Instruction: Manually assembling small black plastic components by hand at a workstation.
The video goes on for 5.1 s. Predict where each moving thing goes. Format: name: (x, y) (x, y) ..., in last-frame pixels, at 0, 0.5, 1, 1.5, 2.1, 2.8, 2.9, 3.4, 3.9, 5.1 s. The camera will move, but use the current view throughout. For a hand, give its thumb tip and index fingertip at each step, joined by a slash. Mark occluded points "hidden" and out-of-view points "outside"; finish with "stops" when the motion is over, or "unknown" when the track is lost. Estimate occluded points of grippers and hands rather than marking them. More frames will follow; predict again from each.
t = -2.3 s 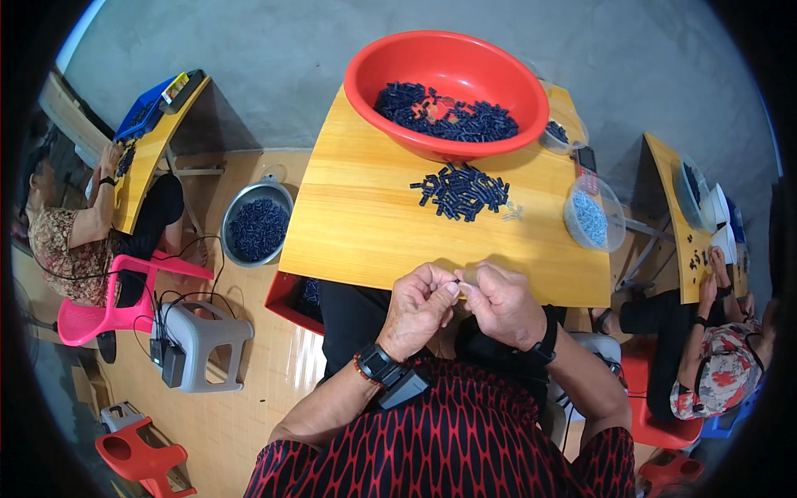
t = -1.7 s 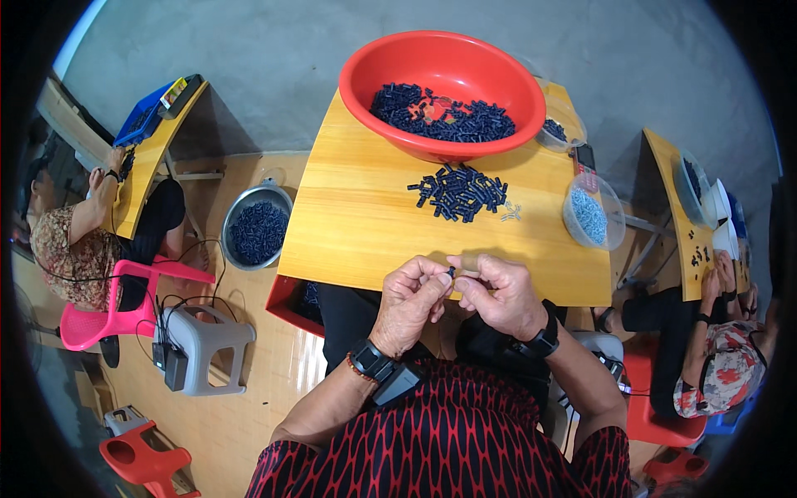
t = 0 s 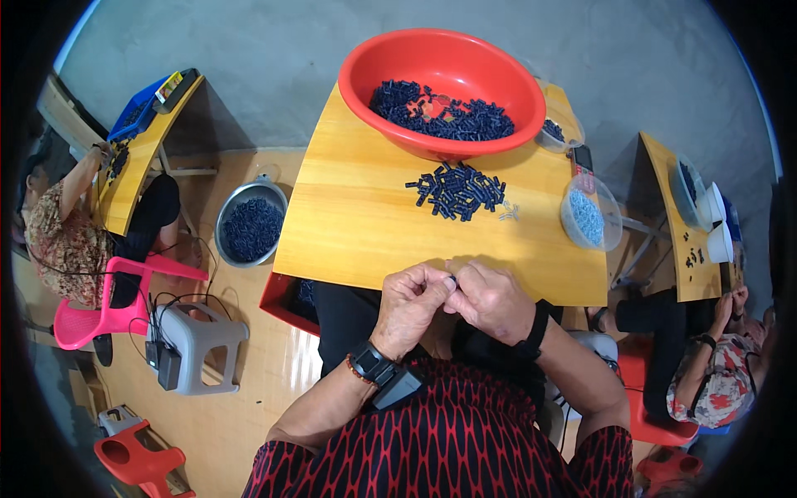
tiny pale blue plastic piece: hidden hidden hidden hidden hidden hidden hidden hidden (494, 253) (463, 256)
left hand: (450, 281)/(453, 286) (447, 280)/(451, 283) (251, 254)/(247, 258) (327, 216)/(321, 205) (406, 205)/(399, 202) (423, 256)/(423, 246) (421, 255)/(422, 247) (419, 252)/(422, 243) (428, 257)/(430, 249) (429, 252)/(430, 245)
right hand: (449, 301)/(451, 270) (453, 302)/(455, 272) (490, 268)/(488, 259) (490, 268)/(487, 260) (492, 266)/(489, 260) (521, 225)/(522, 223) (519, 225)/(520, 223) (511, 230)/(517, 229) (502, 258)/(502, 251) (469, 260)/(466, 249)

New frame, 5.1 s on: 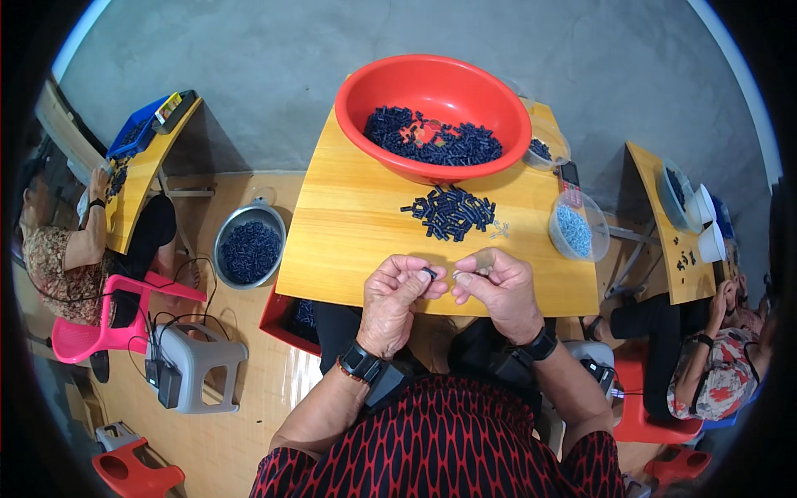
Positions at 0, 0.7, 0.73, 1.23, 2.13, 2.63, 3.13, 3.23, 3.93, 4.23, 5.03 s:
small dark plastic tube: (428, 273) (440, 282) (440, 282) (447, 294) (427, 273) (393, 248) (393, 249) (394, 249) (424, 266) (429, 269) (437, 279)
left hand: (424, 272)/(425, 265) (433, 282)/(428, 281) (435, 283)/(429, 282) (435, 291)/(429, 286) (427, 278)/(420, 276) (392, 253)/(389, 243) (394, 253)/(391, 244) (394, 254)/(392, 245) (421, 272)/(420, 264) (425, 274)/(425, 267) (436, 284)/(435, 277)
right hand: (462, 278)/(458, 268) (456, 280)/(451, 275) (457, 281)/(451, 276) (462, 292)/(450, 285) (450, 280)/(443, 274) (424, 222)/(427, 220) (427, 223)/(427, 216) (425, 221)/(426, 214) (441, 261)/(436, 253) (441, 263)/(440, 256) (449, 271)/(446, 271)

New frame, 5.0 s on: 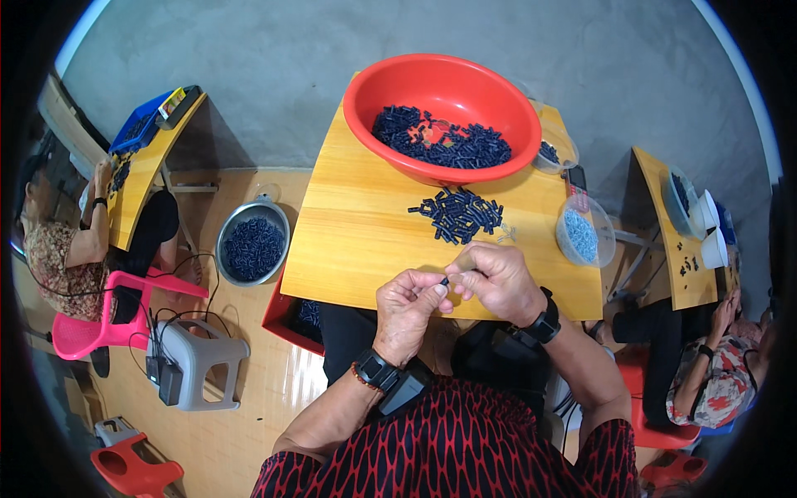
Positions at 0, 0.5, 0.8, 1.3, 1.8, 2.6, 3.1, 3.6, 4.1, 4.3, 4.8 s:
small dark plastic tube: (445, 283) (447, 287) (448, 281) (452, 288) (454, 293) (392, 253) hidden hidden hidden hidden hidden
left hand: (442, 287)/(442, 280) (445, 290)/(444, 284) (442, 286)/(444, 281) (445, 287)/(450, 287) (455, 294)/(456, 296) (391, 256)/(391, 257) (269, 281)/(266, 275) (289, 303)/(289, 305) (327, 240)/(328, 235) (400, 222)/(399, 209) (403, 238)/(400, 236)
right hand: (457, 275)/(454, 275) (459, 285)/(456, 287) (460, 290)/(456, 270) (454, 303)/(453, 278) (450, 306)/(458, 294) (500, 259)/(501, 250) (503, 247)/(504, 248) (505, 258)/(509, 258) (505, 287)/(508, 284) (503, 287)/(507, 288) (503, 286)/(503, 283)

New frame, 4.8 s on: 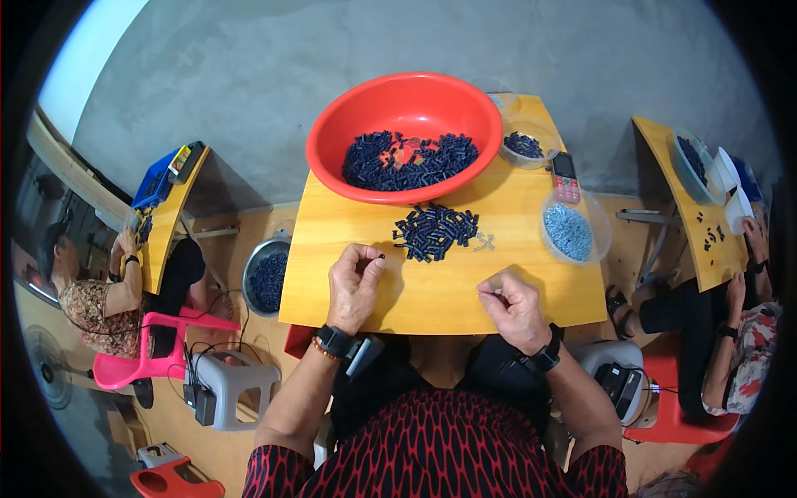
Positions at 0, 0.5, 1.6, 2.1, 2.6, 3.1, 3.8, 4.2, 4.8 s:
small dark plastic tube: (381, 256) (399, 305) (413, 316) (418, 314) (413, 309) (410, 313) (395, 294) (402, 300) (419, 312)
small dark plastic insert: hidden hidden hidden hidden hidden hidden hidden (413, 294) (421, 308)
left hand: (381, 262)/(378, 260) (392, 308)/(395, 298) (416, 322)/(409, 312) (417, 319)/(412, 317) (411, 315)/(406, 313) (414, 315)/(409, 313) (396, 296)/(394, 290) (401, 303)/(401, 300) (415, 315)/(418, 311)
right hand: (486, 297)/(485, 294) (463, 308)/(459, 301) (426, 314)/(421, 309) (426, 316)/(425, 310) (423, 314)/(424, 309) (420, 316)/(420, 316) (410, 248)/(415, 243) (418, 298)/(418, 294) (431, 310)/(424, 302)

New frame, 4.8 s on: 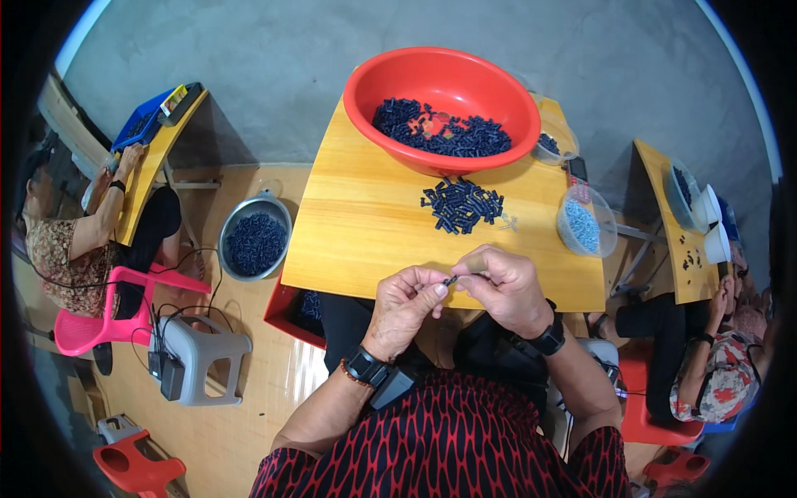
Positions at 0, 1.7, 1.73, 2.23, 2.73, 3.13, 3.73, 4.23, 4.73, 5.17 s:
left hand: (444, 285)/(445, 282) (441, 289)/(442, 287) (440, 289)/(441, 286) (442, 286)/(447, 289) (442, 289)/(445, 297) (443, 294)/(445, 301) (267, 282)/(266, 288) (320, 251)/(308, 242) (427, 230)/(421, 223) (427, 228)/(419, 225)
right hand: (463, 280)/(459, 271) (463, 293)/(459, 272) (461, 294)/(458, 272) (447, 304)/(456, 288) (442, 309)/(450, 294) (443, 316)/(452, 302) (501, 273)/(502, 268) (503, 274)/(504, 269) (502, 274)/(503, 270) (508, 233)/(506, 227)

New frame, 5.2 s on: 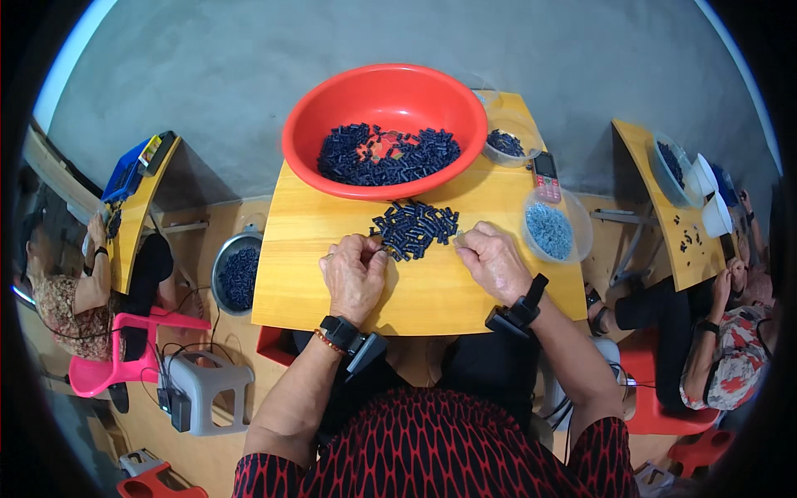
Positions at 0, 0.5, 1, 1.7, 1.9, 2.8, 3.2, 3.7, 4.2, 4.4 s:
small dark plastic tube: hidden (374, 247) (376, 288) (392, 311) (393, 312) (391, 312) (371, 299) (351, 285) stops
left hand: (381, 255)/(373, 254) (375, 253)/(369, 252) (375, 293)/(375, 285) (387, 313)/(395, 309) (388, 312)/(396, 309) (386, 310)/(393, 310) (383, 307)/(388, 309) (351, 289)/(353, 284) stops
right hand: (466, 250)/(463, 245) (456, 262)/(459, 260) (440, 283)/(435, 276) (401, 306)/(397, 302) (402, 307)/(397, 302) (399, 314)/(392, 307) (394, 319)/(390, 314) (388, 230)/(388, 228) (391, 232)/(396, 227) (392, 231)/(397, 226)

